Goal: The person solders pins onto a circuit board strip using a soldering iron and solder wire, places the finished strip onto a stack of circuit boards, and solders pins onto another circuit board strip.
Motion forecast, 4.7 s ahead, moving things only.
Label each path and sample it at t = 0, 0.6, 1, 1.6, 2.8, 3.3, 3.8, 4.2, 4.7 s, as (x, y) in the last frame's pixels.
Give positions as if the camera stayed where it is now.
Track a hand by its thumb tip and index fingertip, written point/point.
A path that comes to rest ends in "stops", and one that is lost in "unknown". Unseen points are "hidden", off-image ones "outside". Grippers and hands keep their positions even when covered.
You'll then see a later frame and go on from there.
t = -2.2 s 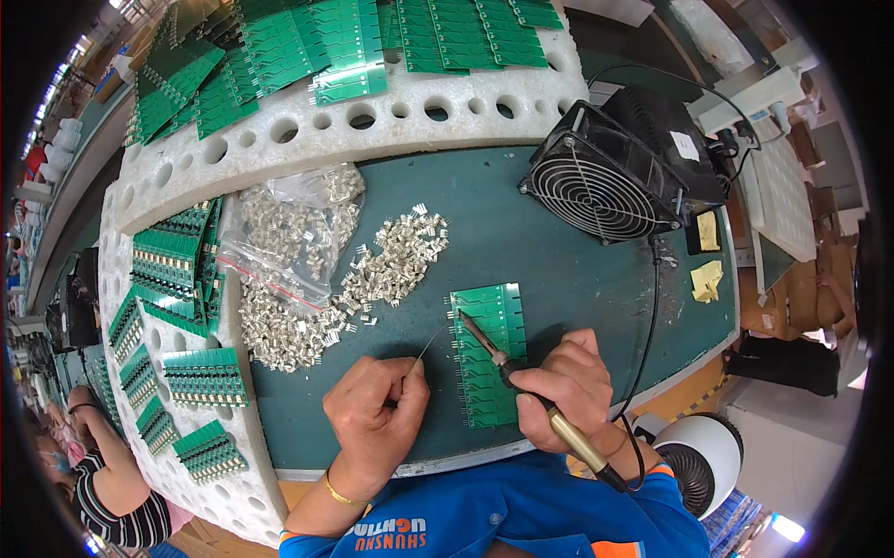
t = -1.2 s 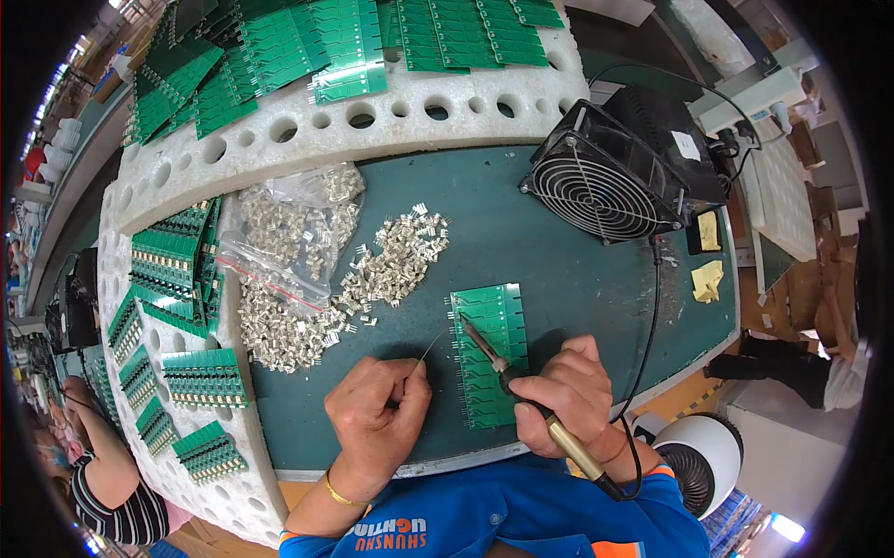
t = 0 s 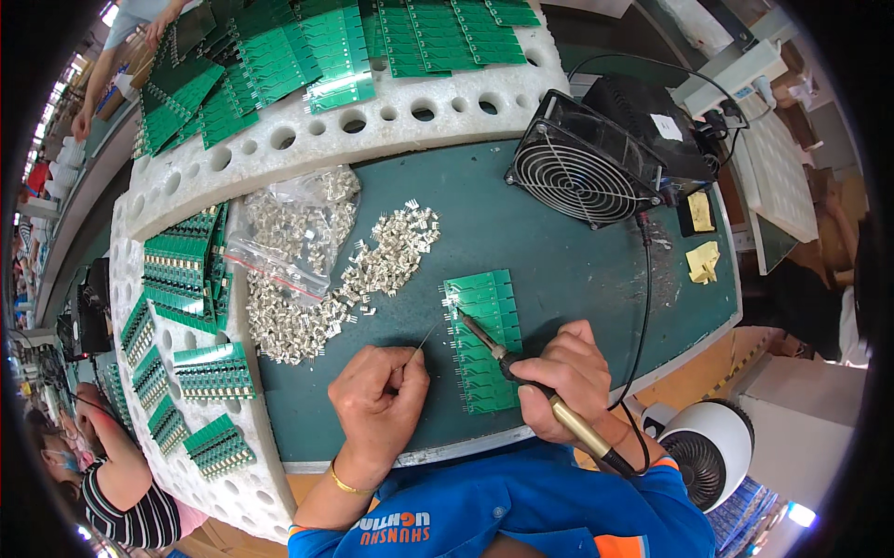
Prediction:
soldering iron with gold and black handle: (543, 391) (544, 387) (544, 386) (541, 390) (536, 403) (534, 406) (536, 406) (538, 406) (541, 399)
right hand: (514, 384)/(518, 366) (519, 377)/(516, 365) (520, 376)/(517, 365) (518, 375)/(516, 367) (512, 391)/(512, 379) (510, 397)/(510, 382) unknown

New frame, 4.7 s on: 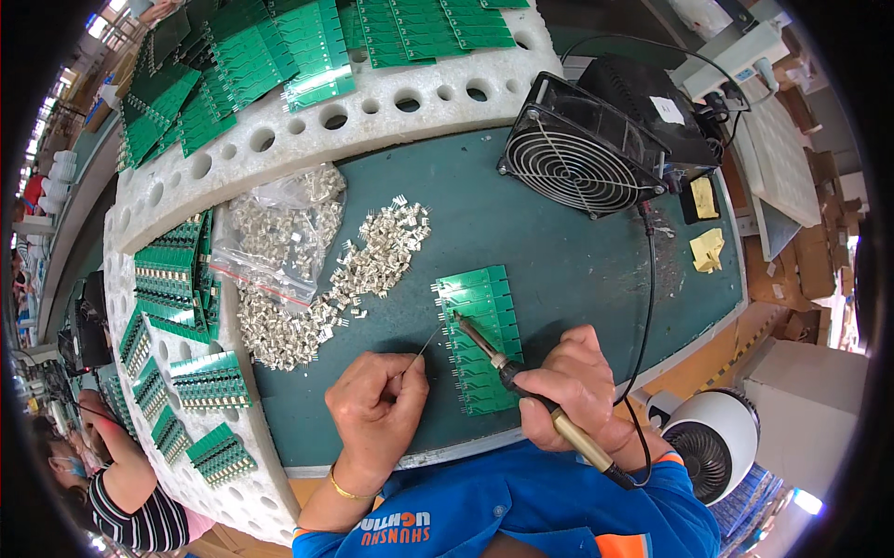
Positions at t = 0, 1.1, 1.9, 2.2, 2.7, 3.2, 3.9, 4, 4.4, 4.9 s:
soldering iron with gold and black handle: (542, 400) (547, 401) (543, 402) (540, 403) (540, 406) (539, 412) (537, 419) (537, 419) (542, 421) (546, 404)
thin silver solder wire: (422, 353) (428, 360) (431, 362) (435, 361) (436, 361) (437, 362) (435, 363) (436, 363) (434, 367) (431, 360)
left hand: (414, 361)/(413, 369) (424, 369)/(421, 374) (428, 370)/(426, 373) (429, 370)/(427, 374) (431, 370)/(429, 374) (431, 372)/(429, 376) (431, 372)/(429, 376) (430, 372)/(428, 376) (430, 375)/(428, 379) (428, 368)/(426, 372)
right hand: (515, 392)/(519, 379) (522, 393)/(524, 381) (516, 394)/(518, 383) (514, 397)/(519, 384) (512, 400)/(517, 384) (513, 408)/(517, 388) (505, 425)/(515, 393) (503, 425)/(515, 393) (507, 425)/(517, 395) (513, 399)/(519, 384)

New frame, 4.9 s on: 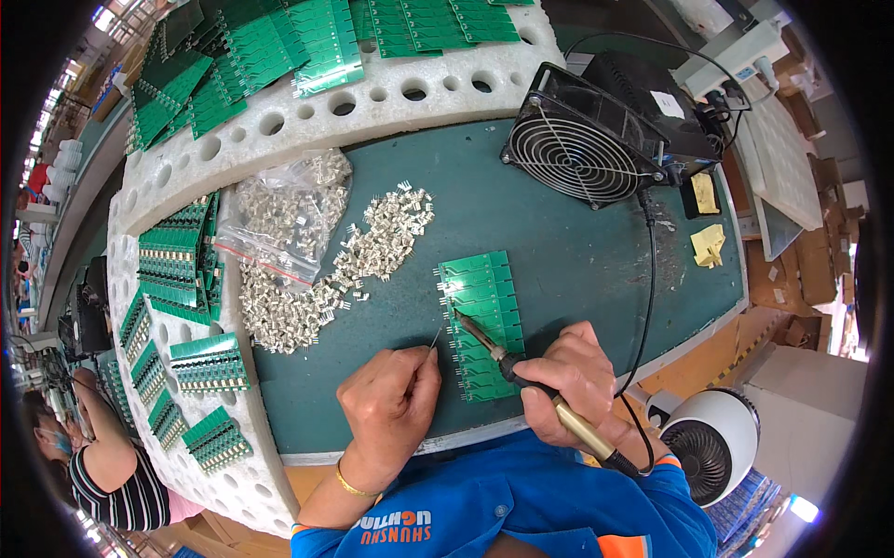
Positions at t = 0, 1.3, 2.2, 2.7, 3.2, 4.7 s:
soldering iron with gold and black handle: (546, 391) (537, 409) (549, 411) (550, 388) (550, 372) (582, 363)
thin silver solder wire: (432, 346) (434, 351) (425, 352) (404, 352) (396, 363) (371, 409)
left hand: (428, 354)/(426, 358) (430, 358)/(428, 362) (422, 361)/(420, 365) (402, 357)/(389, 380) (387, 370)/(385, 380) (366, 418)/(361, 425)
right hand: (513, 386)/(519, 369) (499, 422)/(515, 380) (515, 415)/(525, 381) (517, 427)/(520, 383) (511, 413)/(523, 373) (569, 416)/(562, 368)

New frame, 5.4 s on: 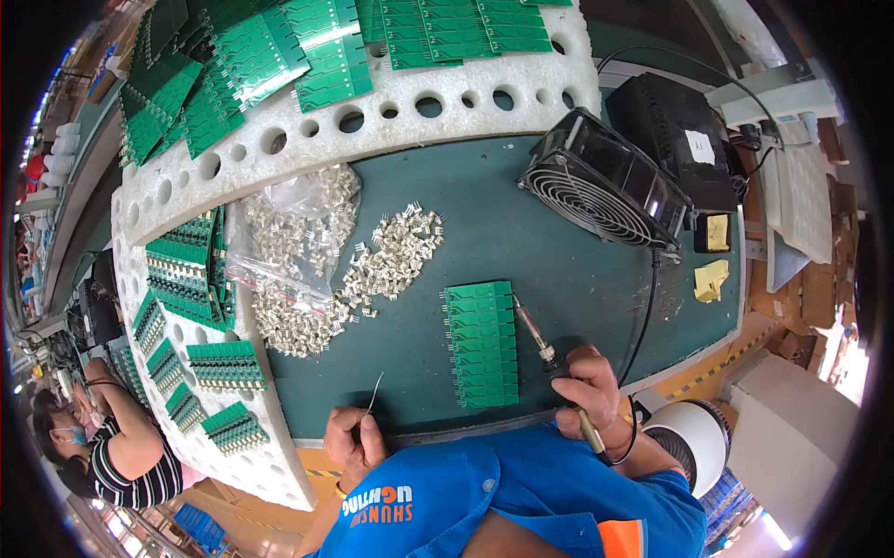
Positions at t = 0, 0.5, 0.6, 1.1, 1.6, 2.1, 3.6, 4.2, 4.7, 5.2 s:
soldering iron with gold and black handle: (566, 384) (567, 384) (571, 384) (571, 384) (572, 383) (560, 415) hidden (534, 407) stops
thin silver solder wire: (372, 405) (372, 405) (373, 405) (376, 406) (381, 407) (402, 382) (438, 368) (437, 369) (431, 367) (425, 364)
left hand: (366, 414)/(364, 417) (367, 414)/(364, 418) (368, 415)/(366, 417) (373, 415)/(368, 417) (376, 415)/(374, 415) (394, 393)/(392, 395) (431, 376)/(432, 381) (428, 378)/(431, 382) (421, 375)/(422, 378) (416, 372)/(419, 373)
right hand: (549, 423)/(553, 382) (549, 424)/(555, 384) (552, 428)/(556, 389) (551, 432)/(556, 392) (551, 418)/(557, 390) (532, 429)/(547, 398) unknown

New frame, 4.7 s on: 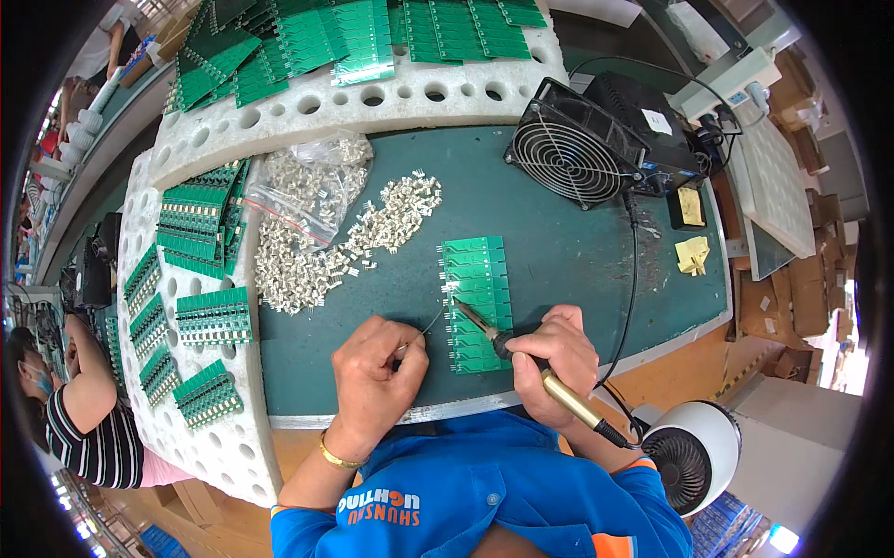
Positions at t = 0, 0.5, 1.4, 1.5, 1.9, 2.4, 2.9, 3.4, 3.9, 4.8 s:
soldering iron with gold and black handle: (534, 364) (533, 363) (531, 367) (530, 366) (526, 375) (524, 384) (523, 387) (523, 390) (525, 392) (531, 394)
right hand: (513, 353)/(515, 345) (510, 349)/(513, 345) (510, 355)/(512, 348) (511, 354)/(514, 349) (505, 363)/(508, 355) (501, 370)/(507, 362) unknown

